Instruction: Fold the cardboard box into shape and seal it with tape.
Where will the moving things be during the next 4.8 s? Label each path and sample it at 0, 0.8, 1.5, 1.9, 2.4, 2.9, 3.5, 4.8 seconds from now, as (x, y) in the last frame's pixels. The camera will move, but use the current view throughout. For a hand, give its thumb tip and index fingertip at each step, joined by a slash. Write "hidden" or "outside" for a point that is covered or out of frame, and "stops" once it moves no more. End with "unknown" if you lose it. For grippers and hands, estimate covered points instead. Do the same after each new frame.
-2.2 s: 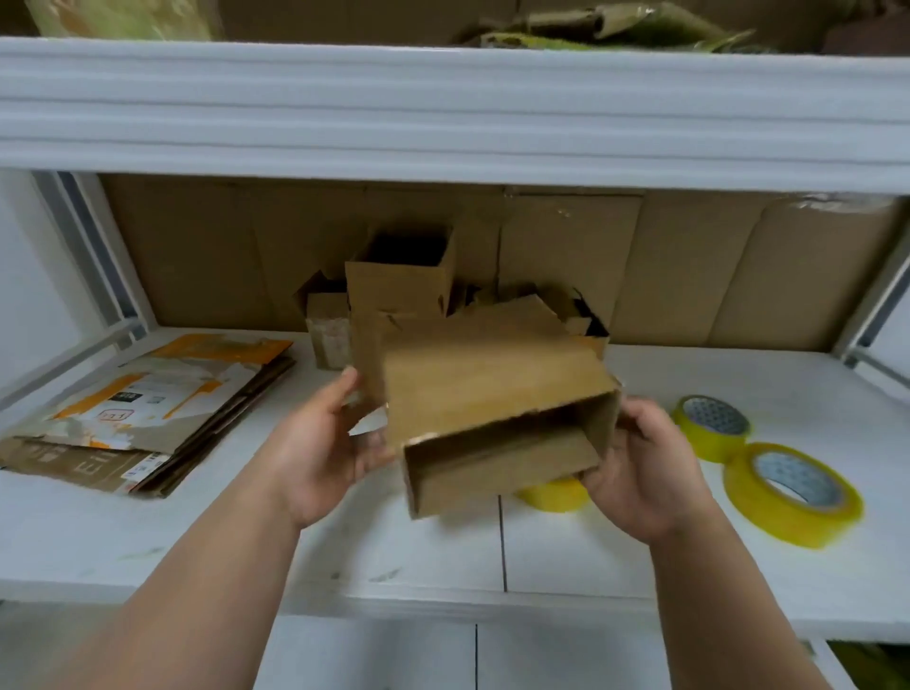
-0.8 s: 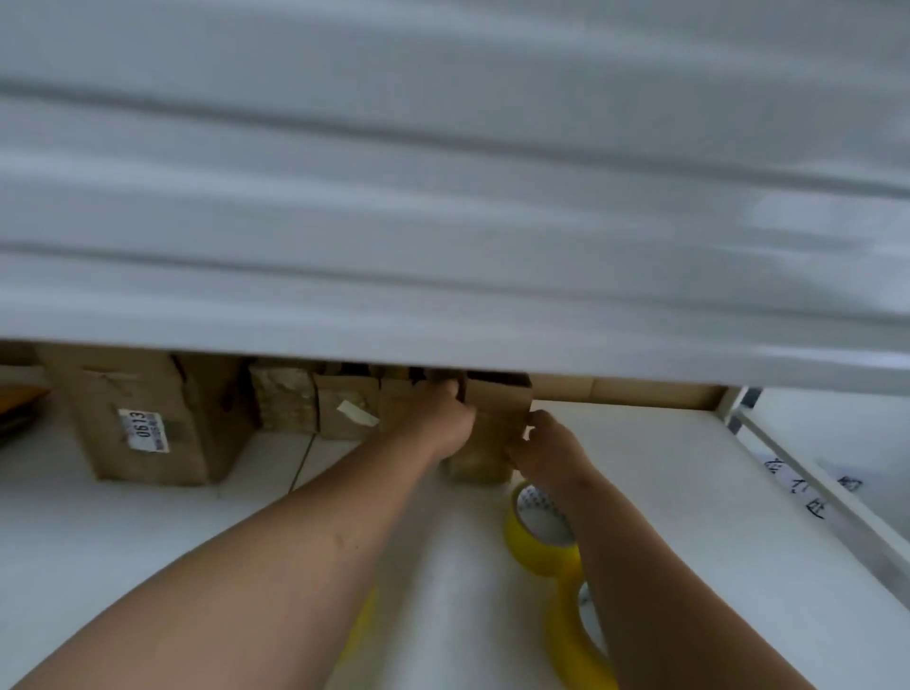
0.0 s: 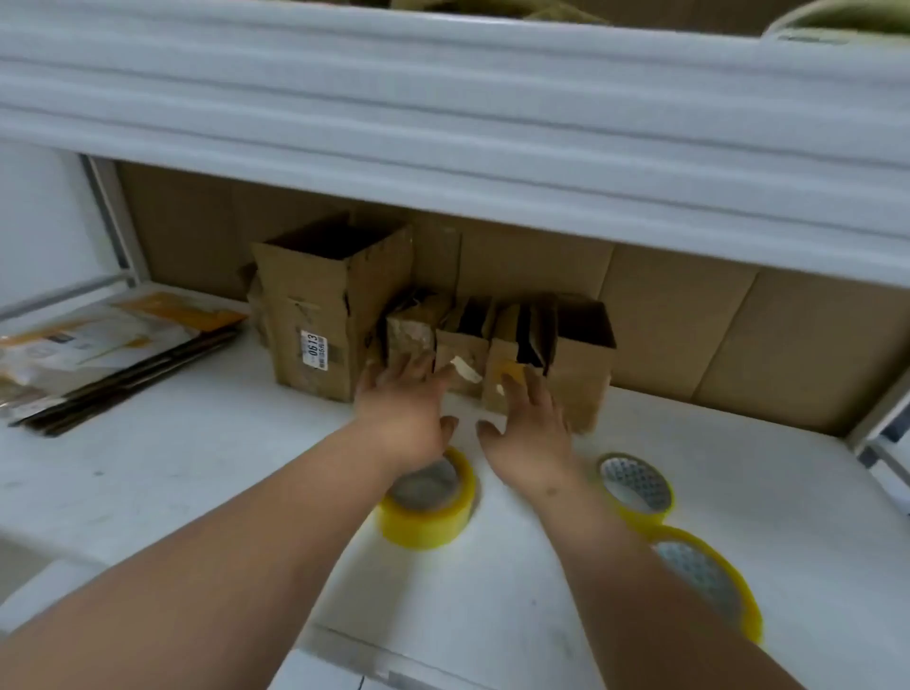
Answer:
orange printed cardboard box: (107, 346) (107, 346) (89, 311) (47, 258) (105, 388) (178, 448) (142, 432) (259, 424)
left hand: (459, 411)/(454, 353) outside outside/(3, 302) outside outside outside/(56, 393) outside (124, 328)/(140, 325)
right hand: (477, 418)/(504, 366) (30, 402)/(70, 366) (10, 339)/(16, 299) (23, 352)/(77, 299) (97, 399)/(172, 351) (166, 443)/(283, 395) (141, 397)/(224, 351) (265, 439)/(301, 376)

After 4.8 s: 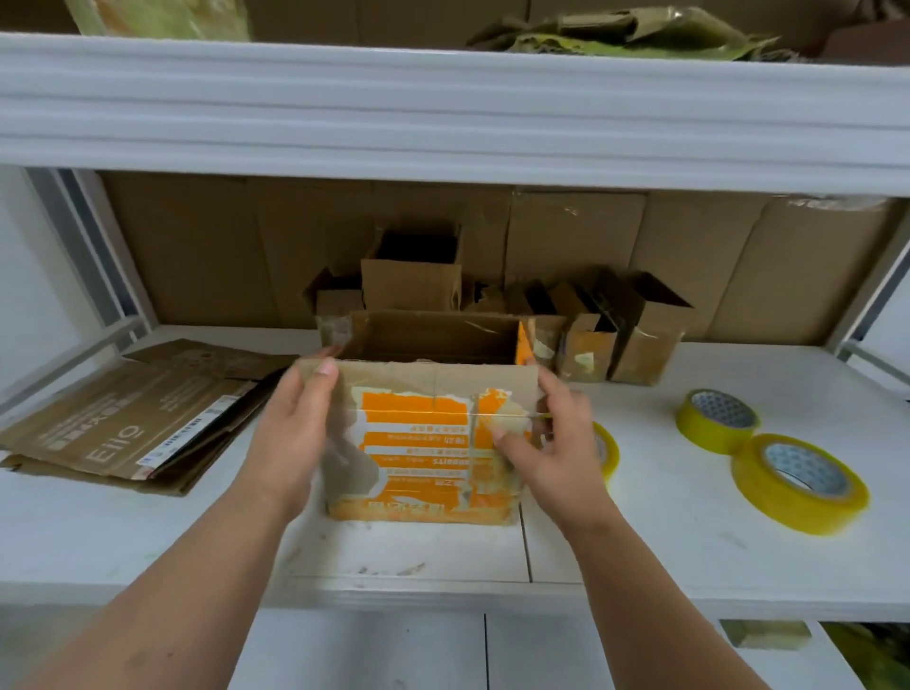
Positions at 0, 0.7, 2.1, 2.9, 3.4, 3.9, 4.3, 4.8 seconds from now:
orange printed cardboard box: (429, 427) (414, 438) (421, 448) (427, 450) (428, 451) (416, 461) stops
yellow tape roll: (603, 452) (603, 452) (603, 452) (568, 456) (579, 418) (462, 349) (452, 364) (416, 367)
left hand: (328, 357)/(344, 351) (329, 393)/(336, 385) (383, 413)/(382, 353) (415, 405)/(410, 372) (389, 391)/(405, 360) (385, 385)/(397, 390) (391, 381)/(381, 362) (340, 354)/(340, 367)
right hand: (493, 429)/(527, 365) (496, 399)/(491, 403) (488, 390)/(478, 372) (565, 458)/(577, 433) (584, 422)/(587, 411) (445, 385)/(446, 363) (423, 400)/(417, 373) (401, 401)/(411, 379)

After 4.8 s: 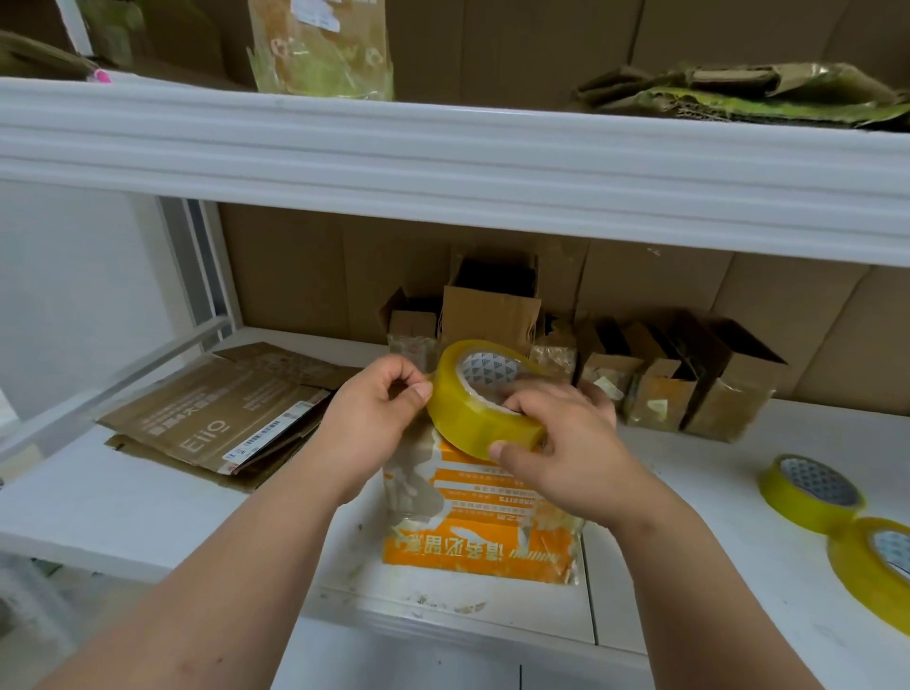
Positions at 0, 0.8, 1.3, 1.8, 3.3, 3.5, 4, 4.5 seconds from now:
yellow tape roll: (491, 398) (474, 388) (544, 387) (570, 380) (688, 468) (668, 475) (663, 476) (651, 482)
left hand: (426, 381)/(427, 393) (366, 364)/(378, 365) (355, 368)/(366, 360) (344, 379)/(352, 362) (357, 379)/(359, 360) (355, 380)/(361, 361) (358, 386)/(361, 374) (361, 412)/(367, 411)
right hand: (485, 435)/(495, 414) (478, 409)/(495, 404) (544, 408)/(553, 395) (533, 361)/(570, 373) (611, 396)/(651, 403) (630, 386)/(639, 412) (625, 416)/(639, 428) (614, 420)/(622, 428)

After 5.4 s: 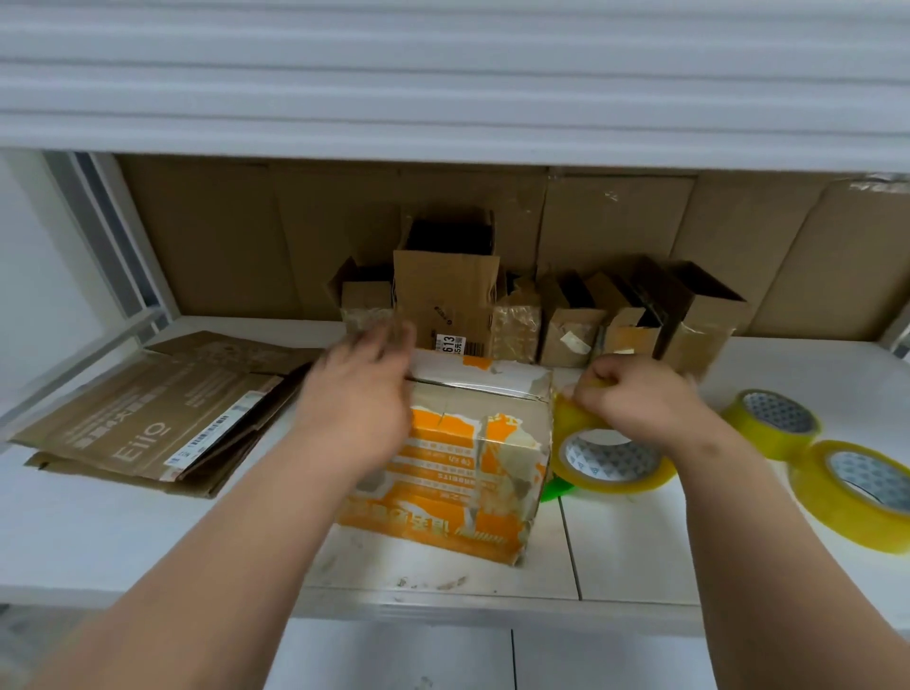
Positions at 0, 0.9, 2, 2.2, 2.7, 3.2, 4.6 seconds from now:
orange printed cardboard box: (448, 458) (401, 431) (406, 426) (382, 417) (380, 421) (387, 432) (388, 422)
yellow tape roll: (611, 448) (523, 480) (493, 524) (463, 521) (430, 538) (450, 587) (454, 569)
left hand: (417, 372)/(411, 318) (435, 435)/(448, 367) (451, 429)/(426, 380) (424, 419)/(407, 383) (409, 444)/(397, 397) (405, 437)/(397, 394) (426, 494)/(426, 491)
right hand: (563, 380)/(583, 394) (516, 460)/(504, 399) (505, 515)/(478, 509) (478, 499)/(454, 501) (438, 526)/(419, 520) (449, 583)/(433, 561) (555, 489)/(542, 475)

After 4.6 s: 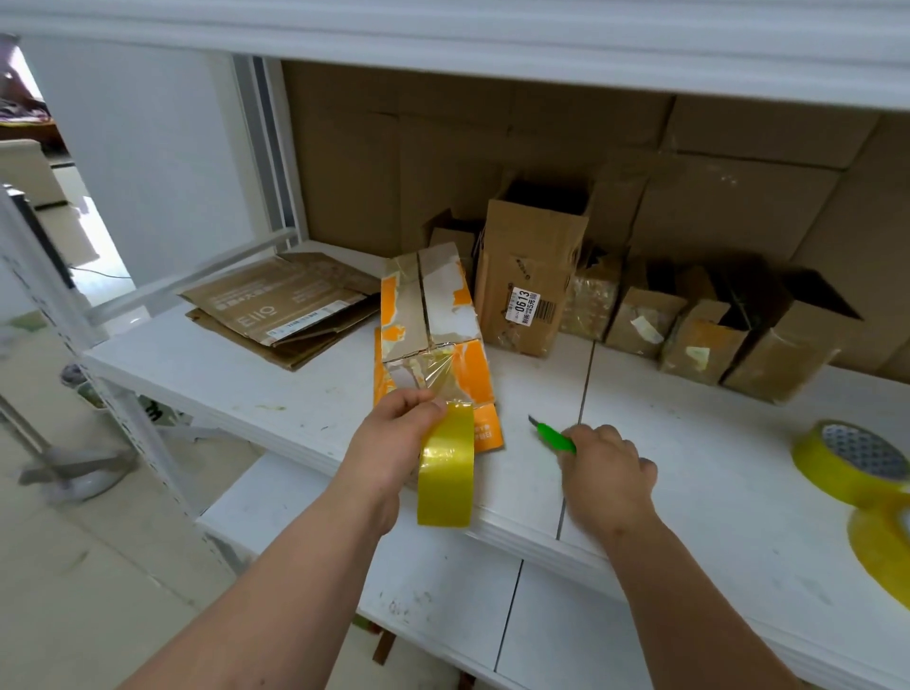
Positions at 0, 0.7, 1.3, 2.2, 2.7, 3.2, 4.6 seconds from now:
orange printed cardboard box: (434, 349) (434, 349) (434, 349) (434, 349) (434, 335) (433, 345) (435, 382)
yellow tape roll: (446, 464) (449, 463) (448, 460) (447, 460) (452, 455) (505, 450) (526, 432)
green utility knife: (556, 438) (456, 372) (489, 362) (527, 393) stops
left hand: (440, 398)/(441, 396) (443, 386)/(443, 400) (437, 387)/(438, 399) (440, 382)/(444, 391) (453, 346)/(445, 304) (446, 365)/(449, 310) (459, 400)/(462, 343)
right hand: (568, 446)/(561, 433) (471, 362)/(469, 375) (502, 362)/(503, 376) (447, 381)/(446, 393) (452, 383)/(448, 390) (515, 384)/(516, 390) (522, 362)/(525, 365)

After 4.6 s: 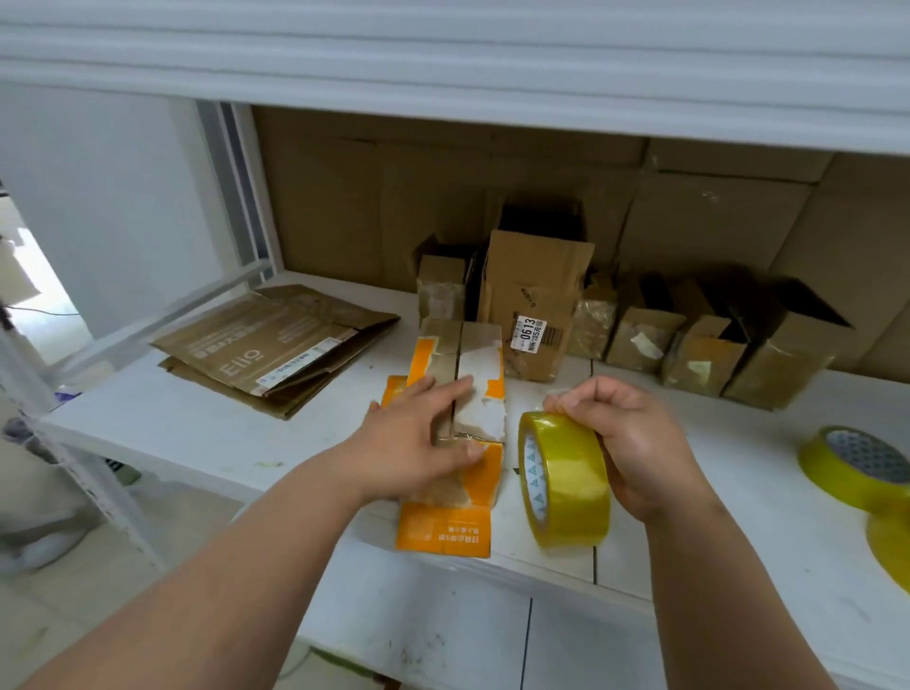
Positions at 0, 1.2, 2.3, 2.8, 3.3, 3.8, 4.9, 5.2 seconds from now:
yellow tape roll: (563, 479) (667, 526) (610, 467) (621, 462) (612, 478) (577, 494) (567, 496) (577, 495)
left hand: (482, 446)/(475, 382) (617, 410)/(618, 428) (371, 352)/(377, 370) (347, 389)/(351, 391) (355, 408)/(357, 416) (389, 436)/(381, 458) (422, 398)/(422, 426) (459, 423)/(412, 388)
right hand: (548, 403)/(555, 408) (645, 468)/(652, 405) (654, 440)/(605, 430) (583, 394)/(586, 414) (567, 416)/(575, 433) (505, 435)/(552, 444) (506, 437)/(543, 437) (500, 426)/(523, 447)

